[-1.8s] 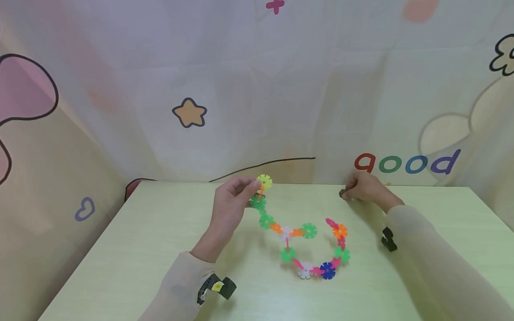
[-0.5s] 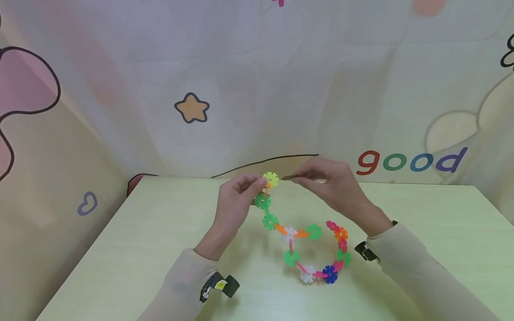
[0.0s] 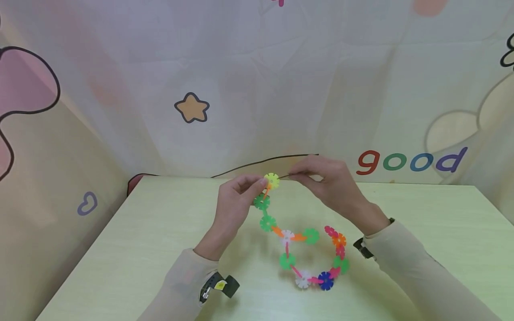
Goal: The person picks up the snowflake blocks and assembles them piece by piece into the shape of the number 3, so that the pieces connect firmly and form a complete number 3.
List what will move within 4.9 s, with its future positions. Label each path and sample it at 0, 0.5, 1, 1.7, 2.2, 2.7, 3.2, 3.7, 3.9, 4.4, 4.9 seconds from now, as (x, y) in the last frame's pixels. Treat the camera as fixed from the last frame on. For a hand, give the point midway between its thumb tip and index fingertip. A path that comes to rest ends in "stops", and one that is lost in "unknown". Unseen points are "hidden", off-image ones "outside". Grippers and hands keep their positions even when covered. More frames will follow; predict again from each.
dark brown snowflake block: (284, 177) (284, 177) (282, 180) (279, 184) (277, 183) (275, 182) (273, 179) (270, 176) (269, 175) (267, 175) (268, 181)
pink, blue and green snowflake chain: (325, 281) (325, 282) (325, 288) (325, 292) (322, 290) (321, 289) (323, 282) (329, 265) (333, 258) (340, 244) (339, 256)
left hand: (269, 180) (269, 181) (271, 184) (270, 185) (267, 184) (266, 184) (263, 183) (261, 181) (260, 181) (259, 182) (260, 187)
right hand: (291, 179) (290, 180) (287, 183) (285, 186) (314, 196) (328, 235) (327, 233) (334, 217) (337, 210) (339, 201) (334, 209)

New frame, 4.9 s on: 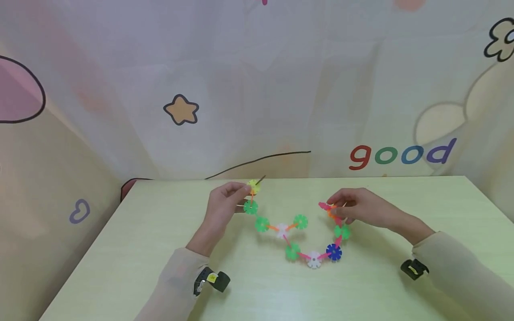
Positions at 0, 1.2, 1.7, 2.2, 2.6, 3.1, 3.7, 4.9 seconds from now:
dark brown snowflake block: (261, 180) (259, 181) (259, 182) (264, 185) (265, 179) (269, 168) (268, 163) (255, 151)
green, orange and yellow snowflake chain: (262, 225) (261, 226) (265, 226) (266, 223) (268, 214) (270, 201) (262, 198) (248, 188)
pink, blue and green snowflake chain: (334, 252) (332, 253) (334, 224) (336, 219) (339, 213) (341, 205) (333, 205) (337, 203)
left hand: (253, 186) (252, 188) (253, 189) (257, 192) (259, 191) (274, 203) (283, 208) (267, 198)
right hand: (328, 205) (310, 224) (293, 242) (295, 237) (299, 228) (302, 219) (290, 220) (294, 219)

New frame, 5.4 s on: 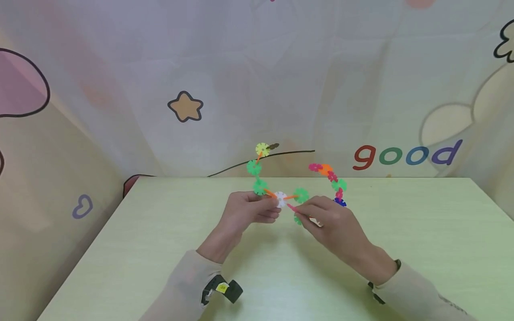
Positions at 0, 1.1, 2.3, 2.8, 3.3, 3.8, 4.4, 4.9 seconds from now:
dark brown snowflake block: (273, 146) (275, 143) (253, 149) (249, 150) (245, 155) (244, 156) (263, 190) (262, 192)
green, orange and yellow snowflake chain: (261, 186) (263, 185) (263, 193) (263, 195) (264, 196) (264, 198) (268, 213) (271, 219)
pink, blue and green snowflake chain: (340, 202) (342, 203) (347, 205) (346, 202) (344, 205) (345, 206) (350, 210) (341, 204)
left hand: (280, 200) (281, 199) (286, 199) (286, 199) (289, 198) (287, 199) (287, 222) (283, 213)
right hand: (297, 212) (298, 211) (298, 209) (301, 209) (296, 211) (297, 214) (308, 220) (305, 228)

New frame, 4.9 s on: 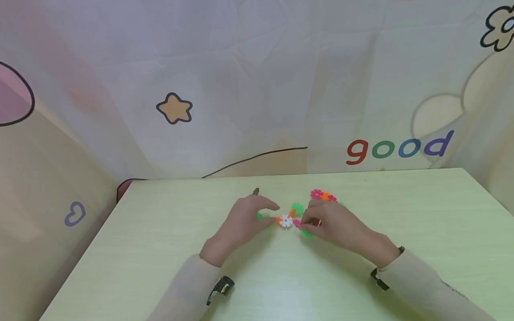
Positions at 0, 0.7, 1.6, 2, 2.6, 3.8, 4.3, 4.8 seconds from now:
dark brown snowflake block: (255, 192) (233, 225) (236, 222) (237, 222) hidden (239, 229) (236, 233) (235, 222)
green, orange and yellow snowflake chain: (265, 218) (275, 238) (276, 242) (277, 243) (276, 241) (276, 241) (272, 247) (270, 231)
pink, blue and green snowflake chain: (335, 201) (336, 208) (337, 208) (334, 208) (338, 225) (338, 225) (337, 233) (341, 218)
left hand: (277, 211) (283, 223) (284, 224) (286, 225) (266, 208) (248, 232) (251, 243) (254, 227)
right hand: (299, 226) (298, 233) (298, 229) (296, 230) (320, 202) (330, 209) (329, 217) (335, 209)

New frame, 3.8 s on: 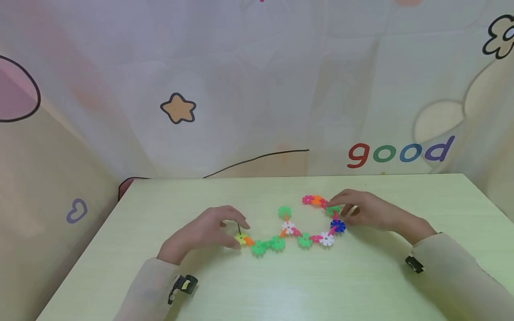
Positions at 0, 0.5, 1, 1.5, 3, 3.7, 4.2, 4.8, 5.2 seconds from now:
dark brown snowflake block: (239, 229) (236, 233) (236, 223) (244, 240) (252, 263) (245, 251) (245, 244) (246, 215) (253, 194)
green, orange and yellow snowflake chain: (277, 243) (273, 248) (271, 232) (272, 211) (273, 228) (271, 223) (273, 218) (279, 205) (287, 196)
pink, blue and green snowflake chain: (338, 226) (338, 235) (342, 220) (334, 184) (321, 201) (326, 203) (331, 209) (342, 220) (337, 235)
left hand: (249, 233) (252, 244) (255, 228) (255, 216) (259, 226) (256, 211) (296, 233) (287, 224) (286, 212)
right hand: (331, 212) (330, 220) (336, 212) (337, 197) (334, 200) (324, 191) (313, 204) (324, 210) (326, 218)

